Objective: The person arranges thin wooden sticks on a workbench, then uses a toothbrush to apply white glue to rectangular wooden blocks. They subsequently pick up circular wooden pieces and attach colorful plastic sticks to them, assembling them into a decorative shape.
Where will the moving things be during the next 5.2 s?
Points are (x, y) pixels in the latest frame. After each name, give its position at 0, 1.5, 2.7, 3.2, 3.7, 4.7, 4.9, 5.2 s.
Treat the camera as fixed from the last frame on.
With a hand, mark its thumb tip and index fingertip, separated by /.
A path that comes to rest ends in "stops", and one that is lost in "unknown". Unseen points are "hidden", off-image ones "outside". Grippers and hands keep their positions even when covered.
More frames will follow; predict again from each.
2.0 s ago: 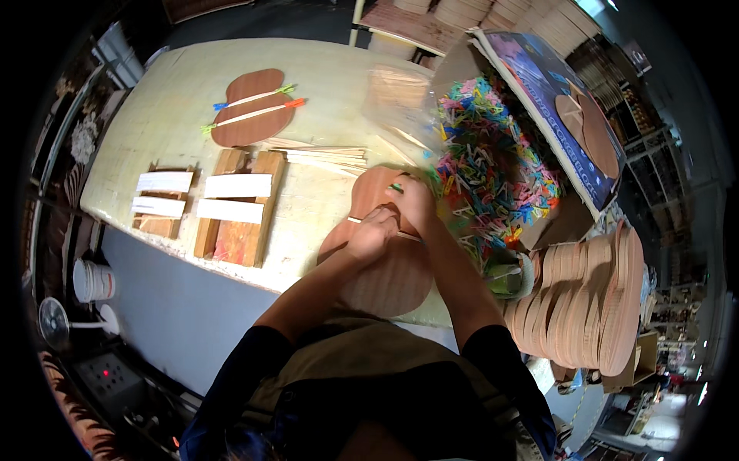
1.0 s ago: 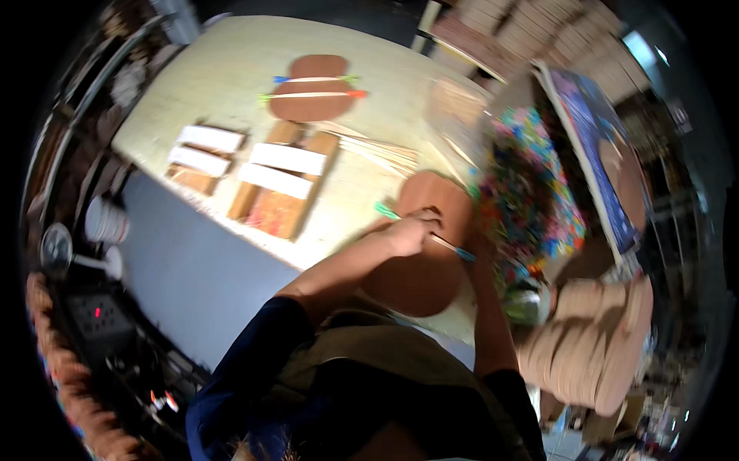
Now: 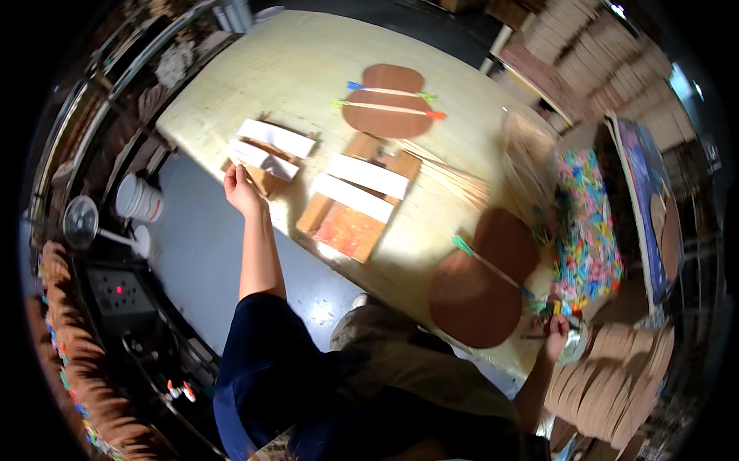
long pale wooden strip: (239, 165) (475, 293) stops
yellow plastic clothespin: (557, 308) (503, 315) (515, 320) (513, 318) (523, 321) stops
pink plastic clothespin: hidden hidden hidden hidden hidden (489, 231) (477, 226) (436, 264)
left hand: (242, 168)/(243, 167) (470, 291)/(472, 291) (473, 292)/(474, 292) (472, 291)/(473, 291) (473, 292)/(475, 291) (477, 295)/(480, 288) stops
right hand: (553, 316)/(553, 312) (523, 292)/(532, 293) (542, 318)/(535, 320) (522, 318)/(515, 318) (539, 283)/(532, 276) (490, 229)/(499, 225) (464, 230)/(468, 228) (420, 250)/(417, 249)

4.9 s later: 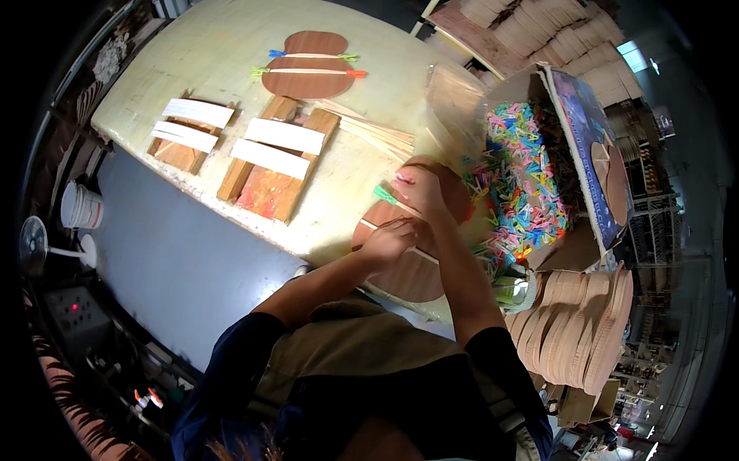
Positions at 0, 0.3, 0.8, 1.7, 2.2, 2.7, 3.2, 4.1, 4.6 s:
guitar-shaped brown wooden panel: (415, 232) (415, 232) (414, 227) (306, 62) stops
guitar-shaped brown wooden panel: hidden hidden hidden hidden hidden hidden hidden (418, 228) (403, 229)
guitar-shaped brown wooden panel: hidden hidden hidden hidden (591, 330) (612, 336) (562, 272) (545, 279) (612, 331)
short pale wooden strip: (425, 218) (425, 218) (425, 218) (304, 52) (311, 52) stops
long pale wooden strip: (402, 244) (405, 245) (409, 246) (302, 66) (309, 70) stops
green plastic clothespin: (385, 195) (385, 195) (385, 195) (271, 50) stops
teal plastic clothespin: (463, 240) (463, 240) (463, 240) (343, 51) stops
yellow plastic clothespin: (462, 271) (462, 271) (462, 271) (352, 64) stops
pink plastic clothespin: (403, 179) (364, 221) (358, 218) (251, 71) (261, 71) stops
left hand: (411, 247)/(413, 241) (408, 245)/(412, 236) (359, 252)/(354, 243) (271, 72)/(253, 77) (544, 308)/(560, 304) (567, 356)/(598, 352) (541, 261)/(544, 253) (382, 216)/(393, 215) (371, 194)/(373, 198)
right hand: (390, 184)/(395, 182) (346, 208)/(343, 207) (483, 205)/(479, 197) (545, 372)/(546, 366) (606, 369)/(607, 379) (624, 392)/(623, 393) (603, 359)/(606, 352) (577, 373)/(578, 368) (589, 405)/(585, 409)

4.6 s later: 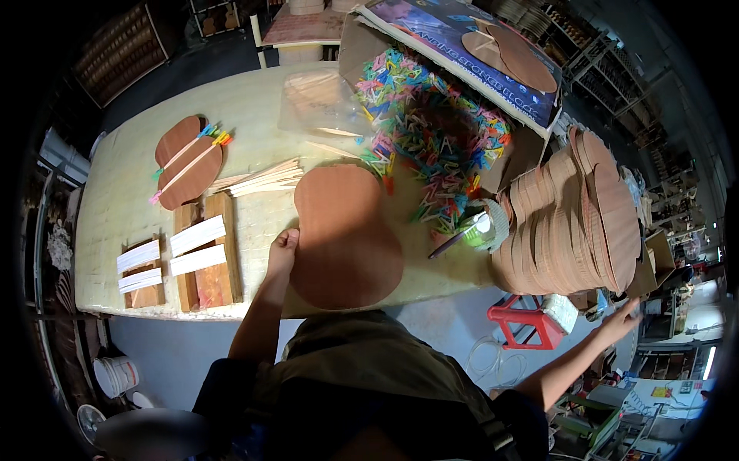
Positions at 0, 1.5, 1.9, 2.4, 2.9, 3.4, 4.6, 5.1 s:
long pale wooden strip: hidden hidden hidden hidden hidden hidden (145, 294) (241, 235)
red-orange plastic clothespin: hidden (399, 212) (385, 218) stops
left hand: (293, 230)/(299, 231) (318, 227)/(318, 225) (342, 225)/(343, 224) (345, 221)/(346, 221) (350, 220)/(353, 212) (345, 225)/(346, 224) (145, 285)/(149, 289) (227, 252)/(225, 251)
right hand: (630, 297)/(629, 301) (409, 207)/(406, 205) (395, 217)/(391, 215) (390, 177)/(397, 173) (281, 221)/(282, 222) (367, 157)/(362, 147) (430, 243)/(433, 235) (421, 248)/(422, 244)

